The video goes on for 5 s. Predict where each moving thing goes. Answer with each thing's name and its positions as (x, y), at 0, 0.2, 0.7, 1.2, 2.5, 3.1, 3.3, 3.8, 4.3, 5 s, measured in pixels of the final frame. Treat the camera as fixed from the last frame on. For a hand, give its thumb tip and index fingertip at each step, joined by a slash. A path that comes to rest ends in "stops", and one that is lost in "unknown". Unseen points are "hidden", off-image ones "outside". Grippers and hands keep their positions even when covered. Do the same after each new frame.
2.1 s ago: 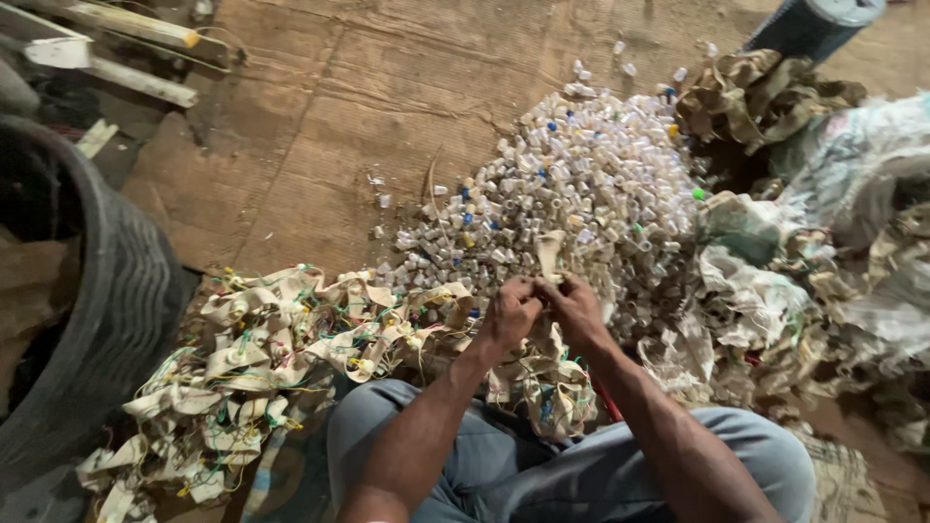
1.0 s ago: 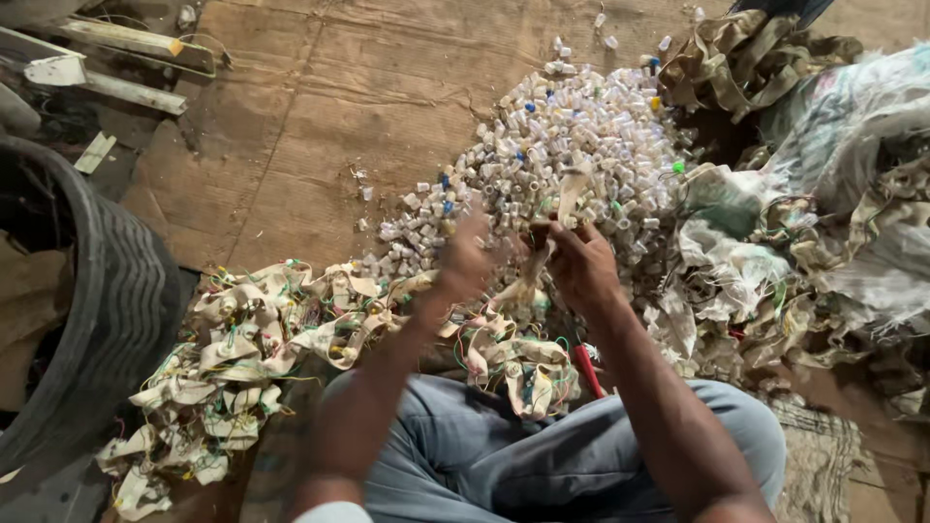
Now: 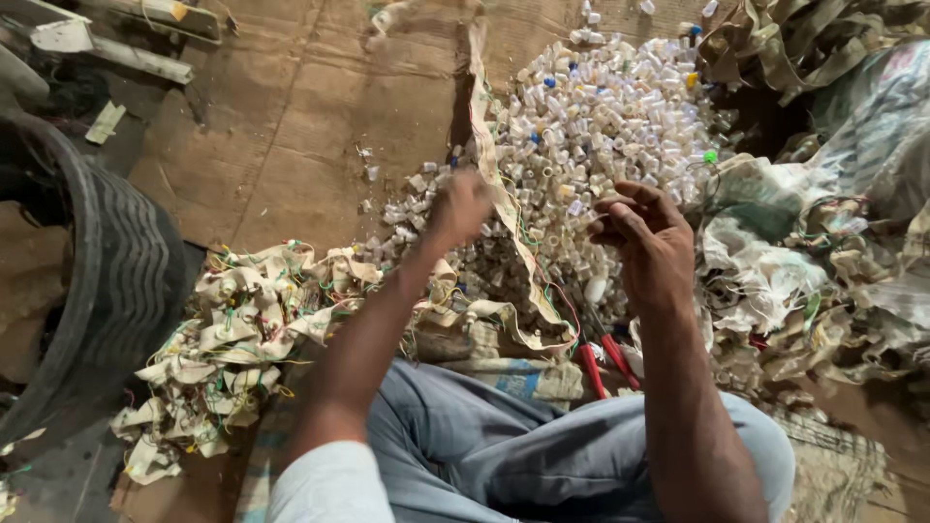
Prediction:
long beige fabric strip with wires and sockets: (504, 211) (504, 211) (521, 192) (529, 182) (558, 161) (550, 167) (545, 168) (522, 160) stops
red-handled pliers: (599, 346) (599, 346) (599, 346) (599, 346) (599, 346) (599, 346) (599, 346) (599, 346) (599, 346) (584, 326)
left hand: (484, 202)/(476, 209) (494, 299)/(493, 274) (455, 251)/(459, 239) (464, 282)/(460, 272) (488, 292)/(476, 259) (499, 263)/(497, 261) (503, 267)/(506, 273) (510, 263)/(509, 228) (518, 266)/(523, 245) (507, 242)/(508, 232)
right hand: (623, 205)/(621, 184) (565, 231)/(578, 213) (577, 262)/(577, 264) (590, 240)/(586, 232) (606, 216)/(620, 187) (501, 284)/(500, 268) (510, 273)/(510, 266) (531, 266)/(522, 260) (541, 252)/(534, 247) (605, 316)/(617, 309)

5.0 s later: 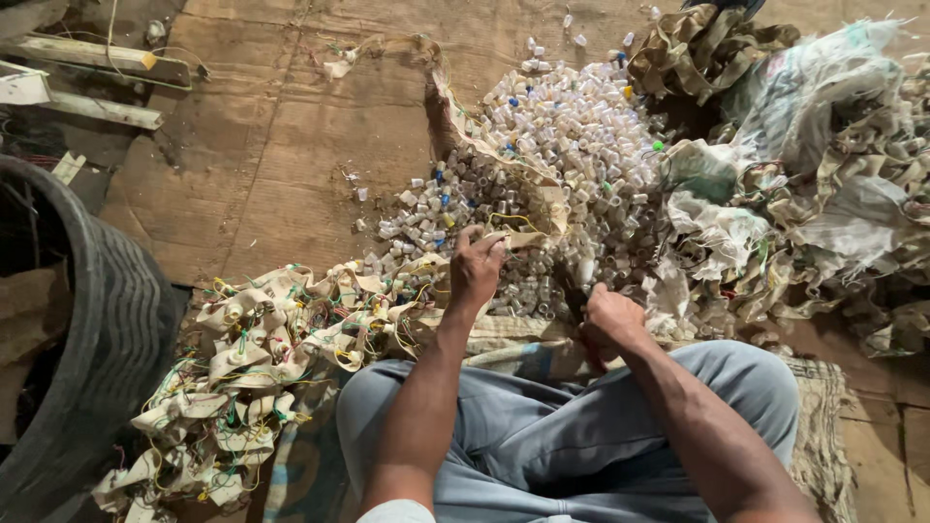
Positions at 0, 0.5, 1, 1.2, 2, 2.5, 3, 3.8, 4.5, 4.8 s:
red-handled pliers: (581, 314) (628, 261) (630, 207) (628, 204) (586, 232) (550, 278) (529, 278) (528, 272) (531, 276) (530, 284)
left hand: (500, 246)/(499, 236) (472, 230)/(471, 227) (470, 227)/(467, 224) (469, 227)/(467, 224) (473, 223)/(469, 221) (475, 225)/(471, 223) (484, 232)/(480, 226) (494, 242)/(490, 234) (474, 230)/(476, 231) (461, 224)/(461, 221)
right hand: (592, 306)/(601, 298) (610, 264)/(603, 275) (620, 201)/(606, 210) (615, 205)/(606, 215) (574, 257)/(574, 260) (538, 283)/(535, 305) (537, 311)/(539, 306) (537, 305)/(539, 301) (521, 280)/(525, 302) (531, 309)/(541, 322)

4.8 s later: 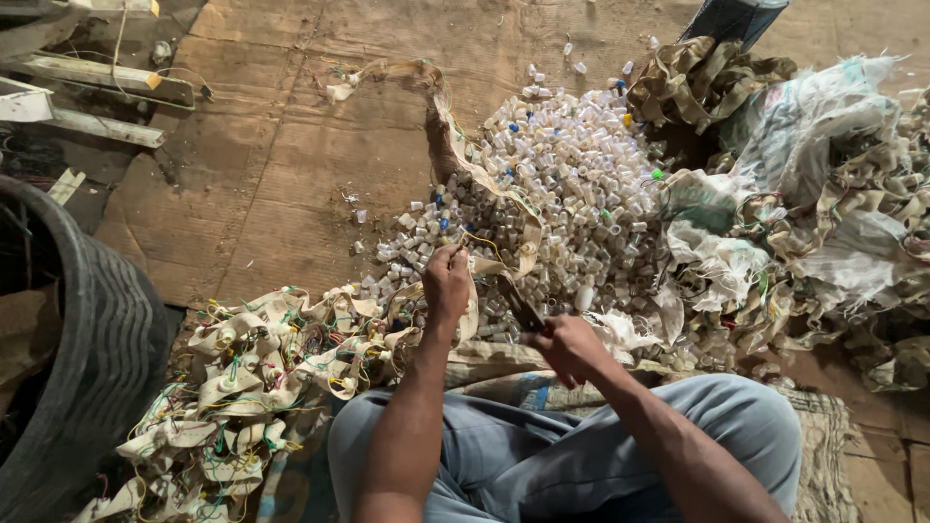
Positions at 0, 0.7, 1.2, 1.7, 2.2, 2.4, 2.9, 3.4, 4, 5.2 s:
red-handled pliers: (529, 314) (550, 345) (550, 345) (550, 345) (550, 345) (550, 345) (541, 338) (549, 292) (530, 296) (529, 293)
left hand: (461, 251)/(461, 247) (471, 269)/(479, 271) (458, 259)/(464, 263) (529, 290)/(529, 265) (495, 260)/(487, 247) (488, 254)/(478, 242) (475, 245)/(461, 235) (455, 235)/(442, 229) (467, 251)/(455, 234) (468, 250)/(460, 232)
right hand: (530, 338)/(540, 351) (527, 295)/(518, 274) (536, 279)/(531, 270) (535, 274)/(525, 276) (613, 224)/(580, 231) (528, 318)/(531, 318) (555, 349)/(564, 345) (552, 321)/(556, 327) (524, 313)/(533, 324) (534, 316)/(539, 315)

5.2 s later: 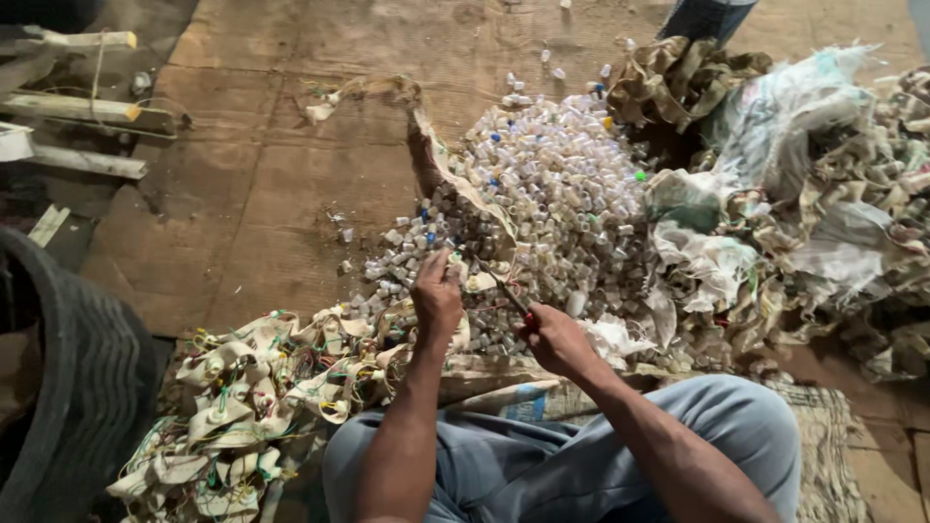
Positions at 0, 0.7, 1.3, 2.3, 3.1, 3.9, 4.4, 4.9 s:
long beige fabric strip with wires and sockets: (477, 200) (473, 196) (476, 200) (478, 199) (465, 204) (443, 214) stops
red-handled pliers: (520, 307) (510, 300) (515, 295) (535, 340) (535, 340) (542, 294) (547, 297) (575, 271)
left hand: (457, 266)/(448, 248) (471, 273)/(462, 255) (454, 264)/(445, 250) (472, 269)/(468, 254) (496, 298)/(498, 275) (484, 281)/(484, 275) stops
right hand: (528, 328)/(533, 328) (510, 322)/(526, 317) (507, 308)/(515, 328) (507, 292)/(509, 268) (503, 296)/(497, 287) (537, 300)/(551, 293) (537, 317)/(553, 309) (563, 288)/(566, 285)

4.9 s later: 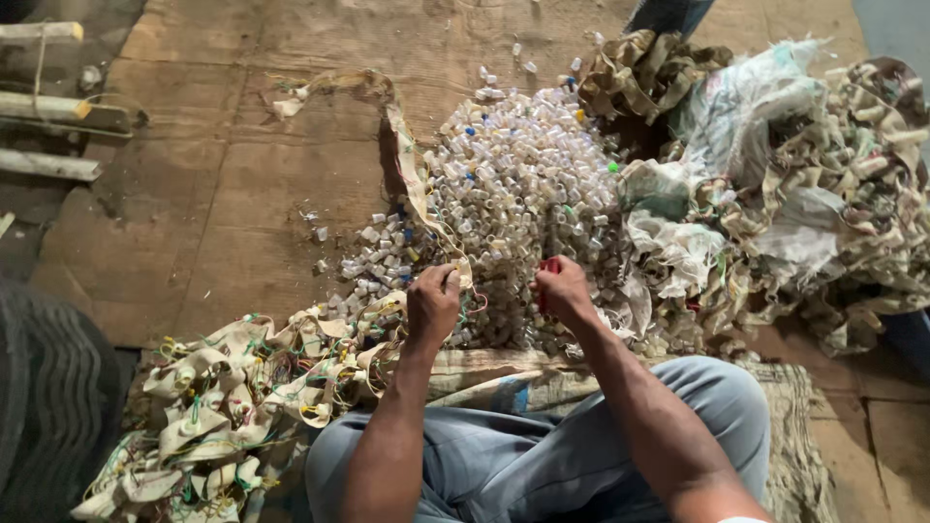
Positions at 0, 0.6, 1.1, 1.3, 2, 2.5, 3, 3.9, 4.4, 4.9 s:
long beige fabric strip with wires and sockets: (421, 208) (418, 210) (428, 194) (430, 188) (432, 184) (432, 186) (427, 187) (421, 203) (412, 209) (401, 204)
red-handled pliers: (549, 261) (521, 297) (521, 297) (521, 297) (521, 297) (521, 297) (521, 297) (521, 297) (521, 297) (516, 288)
left hand: (454, 272)/(453, 266) (457, 275)/(456, 269) (453, 269)/(450, 263) (456, 269)/(453, 262) (472, 276)/(470, 268) (473, 278)/(471, 273) (482, 276)/(479, 269) (480, 286)/(480, 282) (448, 268)/(451, 265) (431, 265)/(428, 259)
right hand: (537, 278)/(540, 275) (562, 224)/(561, 221) (583, 230)/(589, 221) (703, 225)/(698, 222) (709, 320)/(699, 314) (690, 257)/(692, 256) (689, 82)/(685, 90) (678, 105)/(672, 109) (544, 265)/(539, 263) (510, 308)/(520, 306)

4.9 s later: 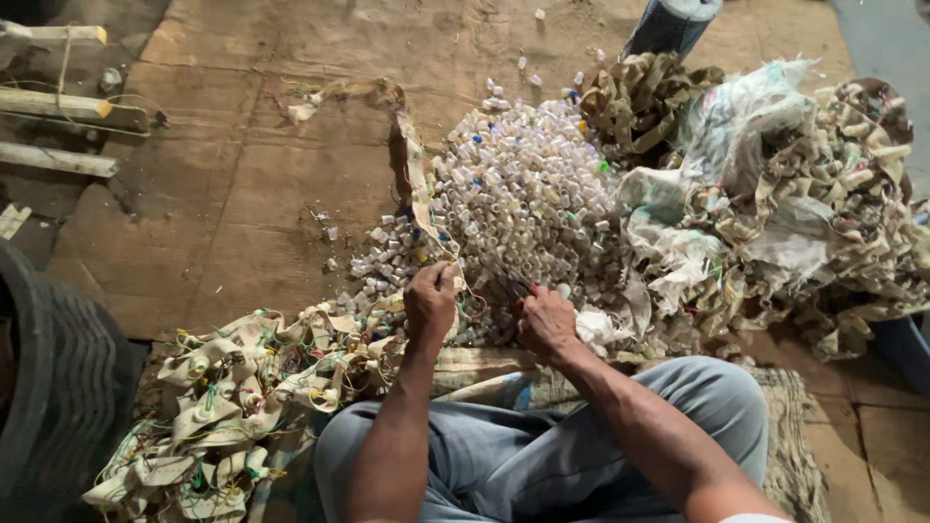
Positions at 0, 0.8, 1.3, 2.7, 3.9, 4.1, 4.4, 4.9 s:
long beige fabric strip with wires and sockets: (421, 208) (421, 213) (419, 213) (420, 214) (424, 211) (421, 215) (459, 217) (444, 213)
red-handled pliers: (526, 293) (501, 306) (496, 308) (516, 298) (513, 304) (506, 306) (525, 341) (515, 333)
left hand: (447, 267)/(444, 262) (447, 266)/(444, 260) (455, 269)/(452, 264) (437, 262)/(443, 259) (453, 295)/(451, 292) (457, 286)/(452, 286) (503, 293)/(499, 284) (497, 303)/(502, 282)
right hand: (519, 313)/(529, 311) (505, 333)/(518, 341) (497, 334)/(514, 341) (508, 307)/(516, 326) (506, 310)/(514, 321) (504, 311)/(517, 306) (511, 303)/(505, 279) (505, 291)/(503, 291)

